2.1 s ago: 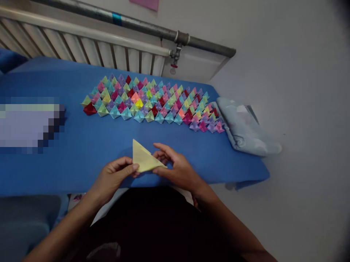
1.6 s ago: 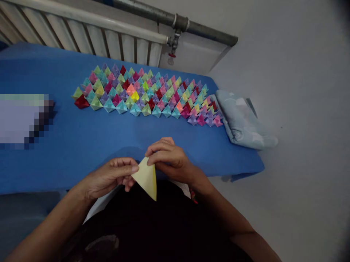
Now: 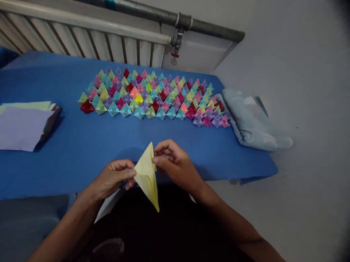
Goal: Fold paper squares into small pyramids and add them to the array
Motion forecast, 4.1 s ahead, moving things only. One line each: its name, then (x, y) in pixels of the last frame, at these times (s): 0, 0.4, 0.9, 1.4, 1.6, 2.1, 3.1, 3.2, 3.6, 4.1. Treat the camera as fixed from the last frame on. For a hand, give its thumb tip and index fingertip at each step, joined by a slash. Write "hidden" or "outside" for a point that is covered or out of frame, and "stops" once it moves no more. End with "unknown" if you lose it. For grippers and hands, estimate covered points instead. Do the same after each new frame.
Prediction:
pale yellow folded paper: (147, 175) (151, 170) (155, 174) (154, 175) (154, 175) (154, 174) (153, 166) stops
left hand: (138, 170)/(134, 175) (142, 167)/(138, 172) (149, 169)/(149, 171) (151, 164)/(145, 172) (151, 165)/(147, 170) (148, 167)/(146, 167) (148, 166)/(141, 167) (148, 166)/(142, 167) (147, 163)/(144, 164) (146, 161)/(145, 164)
right hand: (151, 158)/(156, 153) (156, 163)/(156, 164) (158, 172)/(157, 181) (156, 174)/(153, 181) (156, 173)/(153, 180) (159, 161)/(157, 167) (160, 160)/(154, 165) (159, 162)/(154, 167) (153, 167)/(152, 168) (154, 170)/(150, 171)

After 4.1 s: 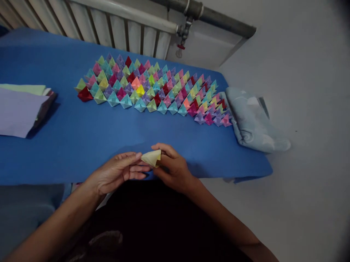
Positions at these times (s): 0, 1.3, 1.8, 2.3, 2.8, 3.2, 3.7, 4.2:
pale yellow folded paper: (152, 158) (149, 156) (153, 166) (154, 168) (157, 157) (157, 154) stops
left hand: (146, 155)/(144, 158) (144, 149)/(141, 150) (150, 156)/(146, 158) (154, 164)/(148, 169) (150, 152)/(152, 148) (141, 151)/(151, 147) (156, 150)/(161, 152) (152, 160)/(161, 151)
right hand: (153, 165)/(149, 165) (158, 162)/(152, 158) (153, 152)/(151, 147) (156, 154)/(156, 160) (163, 150)/(159, 151) (163, 149)/(158, 146) (166, 150)/(161, 146) (165, 165)/(161, 153)

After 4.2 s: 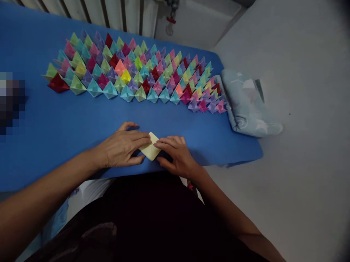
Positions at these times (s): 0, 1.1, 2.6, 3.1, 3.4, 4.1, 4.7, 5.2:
left hand: (144, 154)/(153, 144) (142, 143)/(139, 145) (138, 149)/(148, 147) (145, 151)/(147, 152) (146, 149)/(147, 151) (143, 144)/(144, 146) (142, 142)/(140, 146) (142, 141)/(138, 145)
right hand: (157, 158)/(153, 146) (160, 142)/(160, 144) (168, 142)/(161, 140) (161, 146)/(152, 147) (160, 148)/(152, 147) (152, 145)/(149, 146) (151, 143)/(151, 145) (150, 143)/(149, 143)

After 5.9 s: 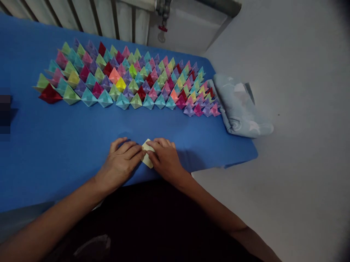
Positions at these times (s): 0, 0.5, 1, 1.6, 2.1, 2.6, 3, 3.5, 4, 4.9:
left hand: (140, 155)/(146, 153) (138, 159)/(150, 153) (146, 146)/(146, 149) (145, 150)/(133, 150) (145, 154)/(137, 147) (139, 149)/(134, 152) (132, 151)/(134, 152) (134, 164)/(138, 160) (136, 154)/(134, 157) (137, 152)/(131, 156)
right hand: (149, 150)/(145, 143) (149, 151)/(145, 140) (168, 150)/(161, 143) (167, 148)/(165, 140) (142, 150)/(138, 146) (144, 153)/(139, 150) (148, 148)/(144, 150) (154, 163)/(150, 160) (153, 155)/(154, 158) (152, 154)/(156, 159)

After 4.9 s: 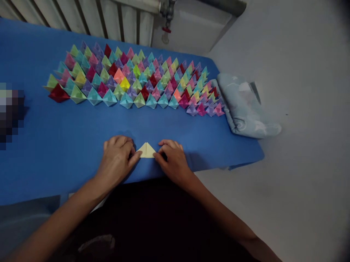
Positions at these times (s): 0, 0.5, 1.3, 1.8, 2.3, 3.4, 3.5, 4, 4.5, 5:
pale yellow folded paper: (147, 151) (149, 151) (145, 152) (145, 151) (147, 150) (147, 153) (147, 154) (135, 143) (139, 150) (139, 150)
left hand: (140, 150)/(133, 154) (142, 154)/(148, 152) (128, 167)/(146, 157) (133, 169)/(144, 157) (137, 165)/(148, 157) (141, 156)/(142, 143) (143, 155)/(144, 141) (133, 138)/(131, 137) (138, 143)/(143, 140) (139, 145)/(147, 143)
right hand: (155, 152)/(159, 157) (156, 151)/(158, 156) (148, 163)/(144, 151) (149, 163)/(143, 150) (155, 168)/(149, 156) (156, 159)/(150, 148) (155, 160)/(150, 149) (158, 145)/(159, 143) (144, 153)/(149, 147) (142, 152)/(144, 144)

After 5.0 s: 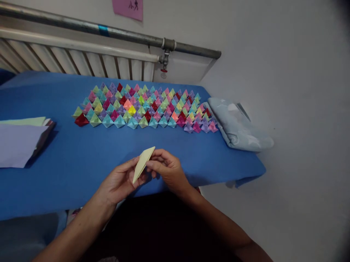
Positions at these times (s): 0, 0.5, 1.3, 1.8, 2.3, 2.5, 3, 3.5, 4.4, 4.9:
pale yellow folded paper: (142, 162) (146, 160) (150, 158) (146, 155) (147, 155) (147, 155) (147, 159) (143, 157) (142, 166) (138, 166)
left hand: (143, 158)/(149, 157) (142, 156)/(140, 159) (139, 159)/(136, 153) (147, 163)/(146, 162) (145, 164)/(146, 168) (145, 165)/(146, 169) (143, 162)/(143, 160) (141, 157)/(141, 155) (139, 170)/(139, 163) (139, 163)/(133, 158)
right hand: (145, 162)/(146, 156) (149, 160)/(149, 156) (157, 157)/(154, 160) (153, 157)/(148, 160) (150, 158)/(150, 162) (147, 156)/(147, 159) (148, 158)/(145, 159) (147, 162)/(141, 159) (150, 162)/(144, 161) (140, 166)/(144, 160)

